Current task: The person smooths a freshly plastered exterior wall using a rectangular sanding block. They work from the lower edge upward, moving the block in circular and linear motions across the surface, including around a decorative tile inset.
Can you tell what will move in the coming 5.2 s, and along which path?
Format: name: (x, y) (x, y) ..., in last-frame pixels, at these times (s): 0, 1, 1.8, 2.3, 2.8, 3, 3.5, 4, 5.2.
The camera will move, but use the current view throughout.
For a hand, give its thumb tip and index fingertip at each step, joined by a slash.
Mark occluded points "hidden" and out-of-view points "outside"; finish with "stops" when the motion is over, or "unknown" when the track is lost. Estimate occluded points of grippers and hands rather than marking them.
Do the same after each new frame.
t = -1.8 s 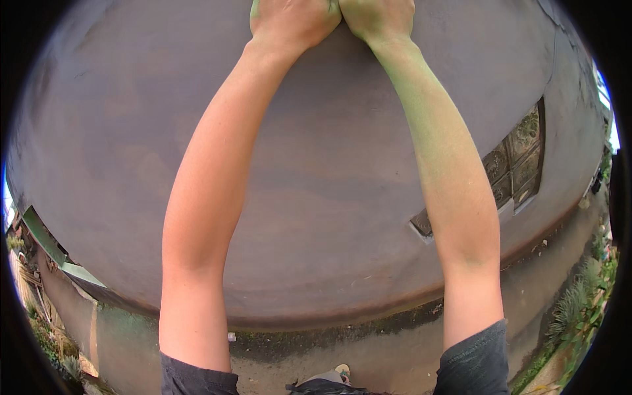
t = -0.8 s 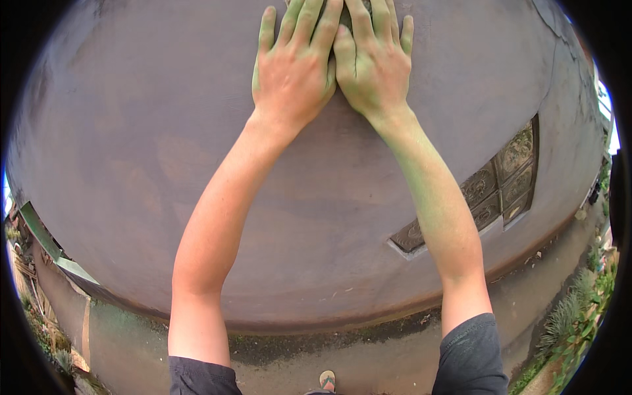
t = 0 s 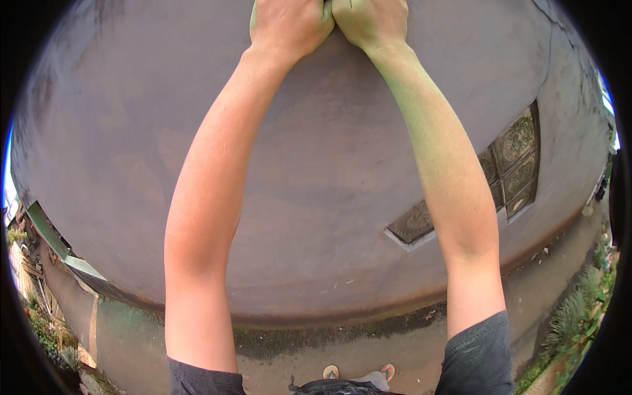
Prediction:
green rectangular sanding block: (336, 144) (362, 56) (389, 7) (389, 42) (407, 99) (399, 186) (408, 170) (417, 154) hidden
left hand: outside (355, 83)/(358, 46) (378, 32)/outside (377, 70)/(384, 31) (396, 123)/(409, 87) (389, 192)/(400, 167) unknown
right hand: outside (361, 76)/(369, 42) (385, 24)/outside (386, 64)/(393, 29) (401, 117)/(410, 83) (395, 189)/(404, 161) outside (412, 164)/(420, 135) (473, 7)/outside

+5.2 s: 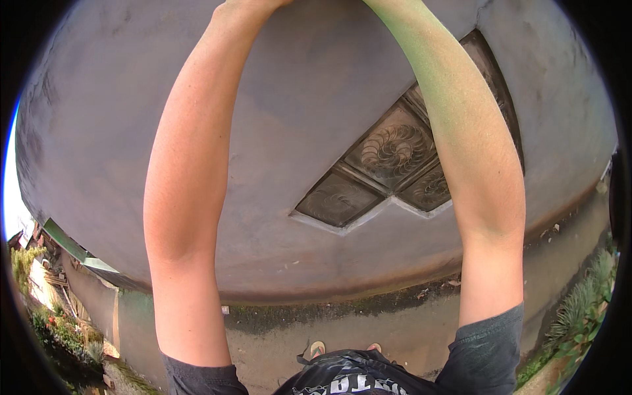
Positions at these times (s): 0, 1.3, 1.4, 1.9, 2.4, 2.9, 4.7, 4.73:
green rectangular sanding block: hidden (373, 84) (381, 53) (400, 35) (418, 18) (435, 4) hidden hidden
left hand: outside (366, 98)/(374, 62) (368, 73)/(378, 35) unknown
right hand: outside (368, 95)/(375, 58) (374, 67)/(382, 29) unknown

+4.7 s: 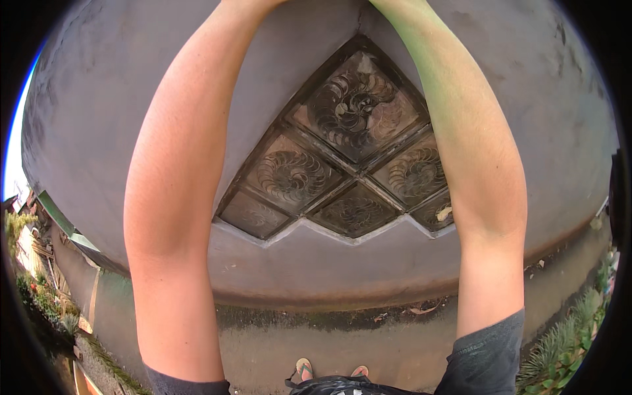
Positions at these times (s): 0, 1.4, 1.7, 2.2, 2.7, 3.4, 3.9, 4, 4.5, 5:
green rectangular sanding block: hidden (324, 4) (317, 11) (305, 22) outside outside outside outside (397, 34) hidden
left hand: outside (312, 22)/outside unknown
right hand: outside (316, 13)/outside unknown

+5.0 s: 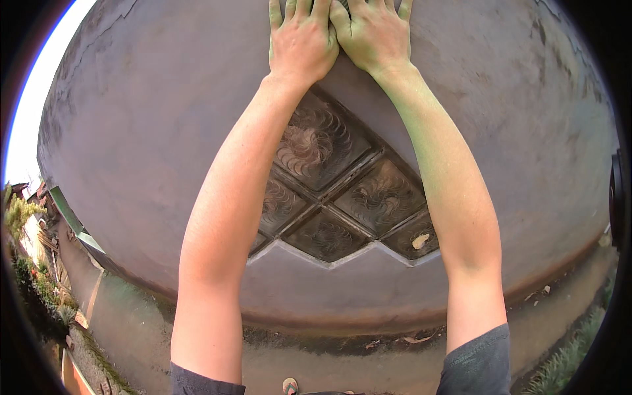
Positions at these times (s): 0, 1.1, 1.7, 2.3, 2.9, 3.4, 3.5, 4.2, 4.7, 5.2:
green rectangular sanding block: hidden (341, 78) (360, 105) (375, 129) (389, 81) (404, 48) outside (406, 128) (406, 24) (427, 73)
left hand: (333, 18)/outside (336, 94)/(339, 52) outside (365, 142)/(369, 108) (382, 103)/(384, 64) (392, 62)/(405, 24) (391, 22)/outside (395, 142)/(405, 109) (399, 47)/(403, 7) (418, 87)/(431, 53)
right hand: (334, 8)/outside (331, 84)/(343, 44) outside (366, 136)/(374, 102) (379, 95)/(389, 60) (392, 56)/(406, 25) (392, 14)/outside (398, 136)/(409, 103) (400, 40)/(411, 10) (423, 80)/(433, 51)

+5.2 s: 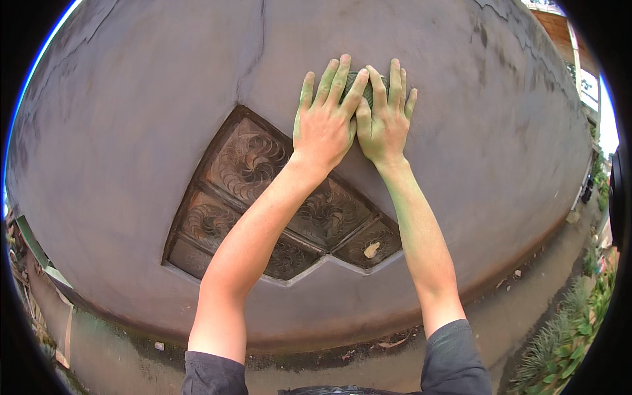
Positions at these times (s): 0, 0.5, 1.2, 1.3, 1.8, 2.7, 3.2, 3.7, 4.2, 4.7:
green rectangular sanding block: (362, 91) (367, 140) (320, 30) (321, 86) hidden hidden (331, 88) (324, 104) (340, 136) (354, 165)
left hand: (353, 105)/(365, 72) (359, 152)/(368, 121) (313, 51)/(313, 13) (314, 106)/(318, 67) (319, 36)/outside (336, 38)/outside (327, 107)/(330, 67) (318, 121)/(324, 80) (307, 13)/outside (348, 174)/(356, 138)
right hand: (359, 98)/(369, 69) (365, 145)/(371, 117) (319, 37)/(329, 8) (319, 94)/(323, 61) (326, 23)/outside (343, 36)/(353, 9) (325, 97)/(334, 64) (315, 111)/(325, 77) (312, 4)/outside (346, 168)/(356, 137)

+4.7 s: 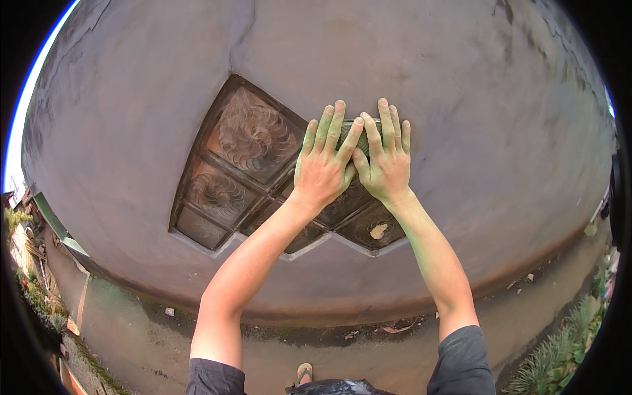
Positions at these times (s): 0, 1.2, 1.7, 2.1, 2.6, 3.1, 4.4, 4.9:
green rectangular sanding block: (359, 138) hidden (378, 125) (379, 110) (380, 91) (344, 30) (400, 83) (398, 110)
left hand: (353, 148)/(361, 109) (361, 8)/outside (365, 135)/(381, 98) (376, 8)/outside (366, 104)/(385, 67) (346, 38)/outside (389, 99)/(404, 60) (388, 124)/(402, 89)
right hand: (351, 141)/(362, 108) outside (371, 129)/(382, 99) outside (368, 95)/(386, 63) (351, 24)/outside (389, 87)/(402, 57) (387, 116)/(403, 84)

